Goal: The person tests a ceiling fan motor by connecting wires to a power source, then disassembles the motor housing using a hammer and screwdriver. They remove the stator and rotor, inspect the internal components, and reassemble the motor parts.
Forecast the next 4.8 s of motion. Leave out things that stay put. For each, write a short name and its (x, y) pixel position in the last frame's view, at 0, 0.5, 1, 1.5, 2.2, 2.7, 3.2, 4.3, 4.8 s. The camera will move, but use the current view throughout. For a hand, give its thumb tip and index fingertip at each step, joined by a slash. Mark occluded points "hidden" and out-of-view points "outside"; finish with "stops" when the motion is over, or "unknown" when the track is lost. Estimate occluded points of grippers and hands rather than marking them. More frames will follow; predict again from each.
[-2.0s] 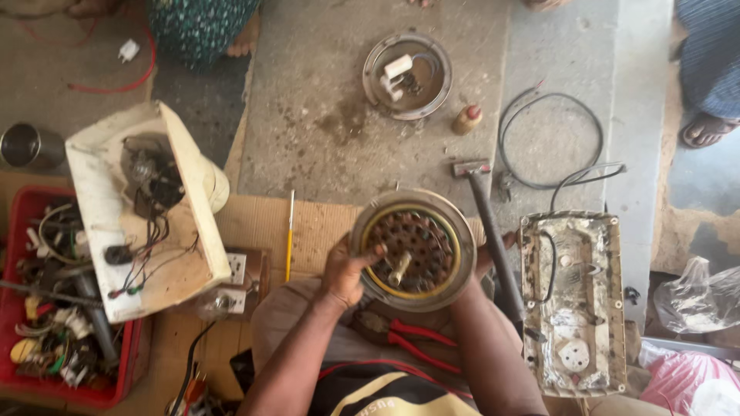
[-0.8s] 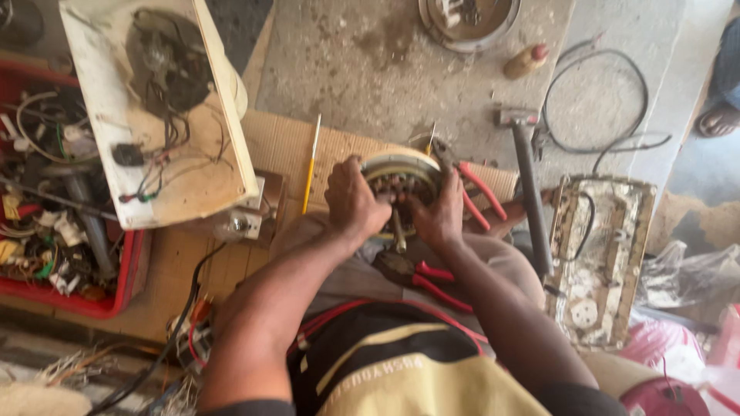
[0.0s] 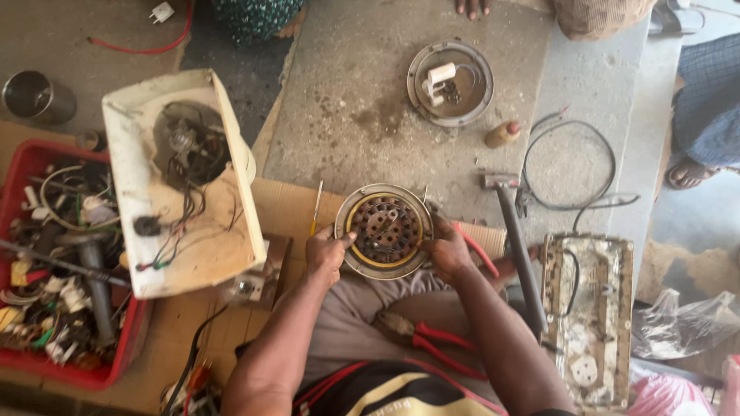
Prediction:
fan motor housing with stator and shaft: (385, 231) (375, 167) (381, 163) (382, 164) (380, 163) (379, 168) (374, 198) (379, 226) (383, 222)
maroon fan motor cover: (450, 83) (450, 83) (450, 83) (450, 83) (450, 83) (450, 83) (450, 83) (416, 93) (379, 104)
hammer: (517, 243) (517, 243) (521, 229) (433, 180) (410, 185) (492, 222) (476, 217) stops
white capacitor with blue wires: (442, 73) (442, 73) (442, 73) (442, 73) (442, 73) (442, 73) (442, 73) (395, 93) (365, 111)
small white plastic bracket: (432, 92) (432, 92) (432, 92) (432, 92) (432, 92) (432, 92) (432, 92) (403, 120) (401, 146)
left hand: (357, 229)/(352, 217) (351, 169)/(345, 164) (382, 181)/(352, 148) (400, 193)/(373, 151) (391, 185)/(373, 146) (368, 185)/(342, 171) (364, 228)/(355, 216) (353, 247)/(349, 241) (355, 241)/(354, 236)
right hand: (414, 240)/(418, 206) (416, 172)/(415, 148) (498, 224)/(521, 213) (430, 184)/(429, 165) (412, 201)/(415, 198) (483, 239)/(500, 219) (500, 192)/(510, 187) (423, 115)/(439, 111) (395, 121)/(408, 106)

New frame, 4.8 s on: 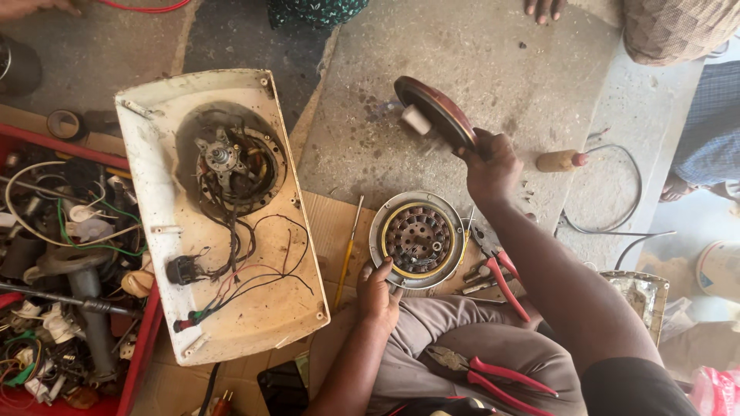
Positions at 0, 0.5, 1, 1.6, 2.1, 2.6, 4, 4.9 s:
maroon fan motor cover: (438, 117) (486, 106) (599, 292) (436, 250) (428, 234) (424, 239) (420, 240) (412, 241)
small white plastic bracket: (456, 166) (450, 193) stops
left hand: (388, 259)/(382, 249) (388, 256)/(383, 247) (453, 314)/(428, 263) (404, 255)/(394, 237) (399, 228)/(387, 211) (384, 235)/(383, 224) (396, 259)/(374, 223) (414, 270)/(407, 221)
right hand: (457, 141)/(474, 125) (511, 135)/(528, 131) (652, 299)/(647, 254) (475, 260)/(471, 235) (466, 240)/(463, 218) (462, 246)/(460, 225) (440, 250)/(450, 226) (429, 255)/(450, 225)

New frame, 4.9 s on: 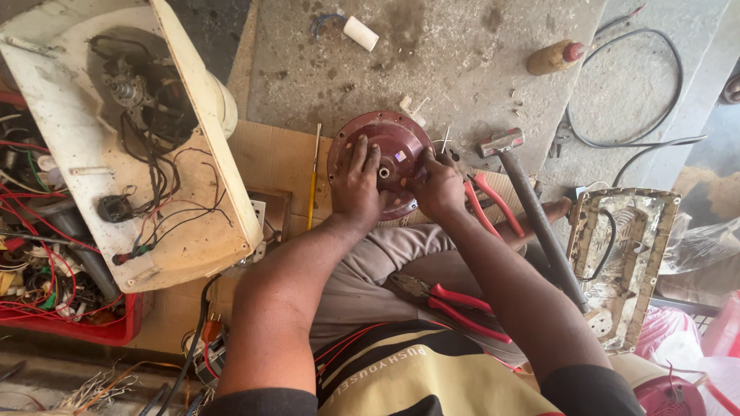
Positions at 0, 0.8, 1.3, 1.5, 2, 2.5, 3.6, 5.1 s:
fan motor housing with stator and shaft: hidden hidden hidden hidden (353, 130) (389, 148) (395, 160) hidden
maroon fan motor cover: (382, 164) (379, 166) (383, 163) (384, 164) (394, 165) (402, 178) (404, 187) (384, 177)
left hand: (389, 194)/(376, 144) (394, 198)/(377, 147) (389, 183)/(373, 147) (344, 159)/(326, 155) (349, 157)/(350, 145) (365, 180)/(361, 156) (372, 190)/(364, 160) (342, 156)/(340, 149)
right hand: (401, 178)/(424, 145) (398, 177)/(412, 162) (398, 177)/(413, 159) (405, 177)/(424, 154) (420, 170)/(425, 152) (445, 173)/(444, 153) (444, 181)/(444, 161) (405, 172)/(412, 176)

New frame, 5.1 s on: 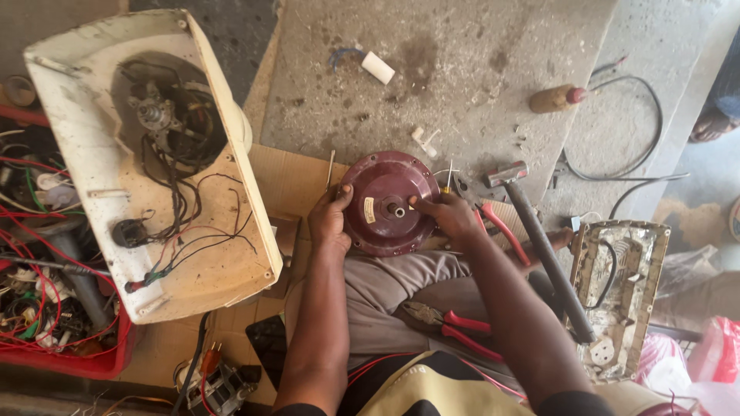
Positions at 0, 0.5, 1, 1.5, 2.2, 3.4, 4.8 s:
maroon fan motor cover: (390, 203) (393, 207) (393, 209) (393, 194) (399, 191) (438, 128) (441, 127)
hammer: (541, 243) (541, 243) (541, 243) (541, 243) (541, 243) (510, 213) (493, 186)
small white plastic bracket: (425, 141) (420, 128) (378, 108) stops
left hand: (349, 182)/(346, 175) (353, 188)/(348, 178) (351, 189)/(351, 183) (345, 169)/(349, 176) (355, 160)/(351, 171) (395, 121)/(374, 104) (450, 162)/(427, 99)
right hand: (412, 199)/(417, 203) (401, 130)/(410, 114) (430, 148)/(437, 145) (446, 183)/(439, 170) (448, 182)/(447, 170) (489, 223)/(505, 208) (480, 190)/(484, 167)

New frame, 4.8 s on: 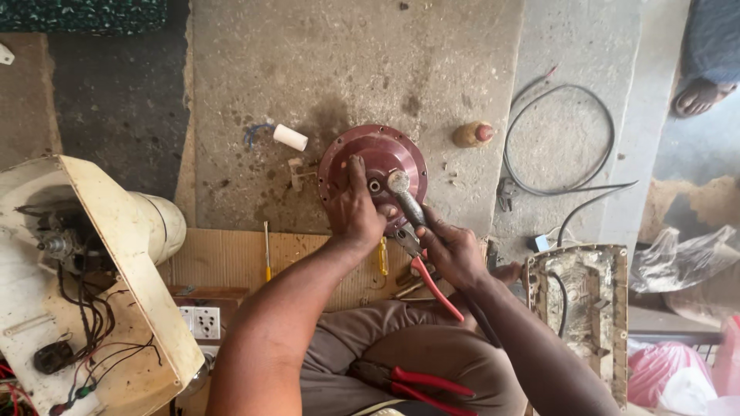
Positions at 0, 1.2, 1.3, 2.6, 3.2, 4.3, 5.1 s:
hammer: (428, 231) (432, 230) (421, 223) (418, 229) (423, 222) (416, 213) (424, 227)
right hand: (421, 233)/(425, 207) (424, 224)/(427, 196) (418, 226)/(422, 201) (411, 234)/(418, 207) (420, 231)/(426, 206) (413, 223)/(418, 200) (413, 221)/(415, 195)

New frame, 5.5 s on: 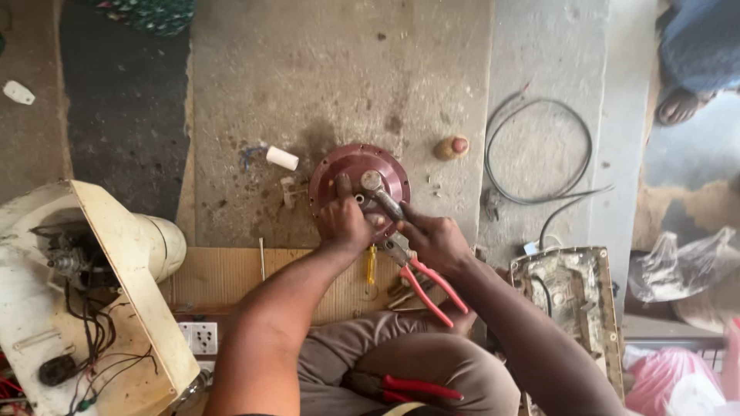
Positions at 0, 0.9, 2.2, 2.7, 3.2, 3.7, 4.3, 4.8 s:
maroon fan motor cover: (360, 191) (360, 191) (358, 203) (336, 272) (350, 271) (352, 274) (351, 275) (345, 271)
hammer: (402, 220) (426, 237) (462, 277) (481, 257) stops
left hand: (376, 204)/(342, 167) (384, 223)/(341, 169) (364, 195)/(322, 164) (347, 264)/(303, 245) (370, 273)/(314, 251) (373, 276)/(322, 251) (377, 273)/(320, 249) (363, 271)/(308, 249)
right hand: (401, 226)/(403, 204) (424, 245)/(430, 220) (462, 293)/(472, 277) (452, 262)/(462, 251) (307, 168)/(317, 160) (298, 200)/(298, 190) (315, 198)/(313, 191) (448, 257)/(447, 243)

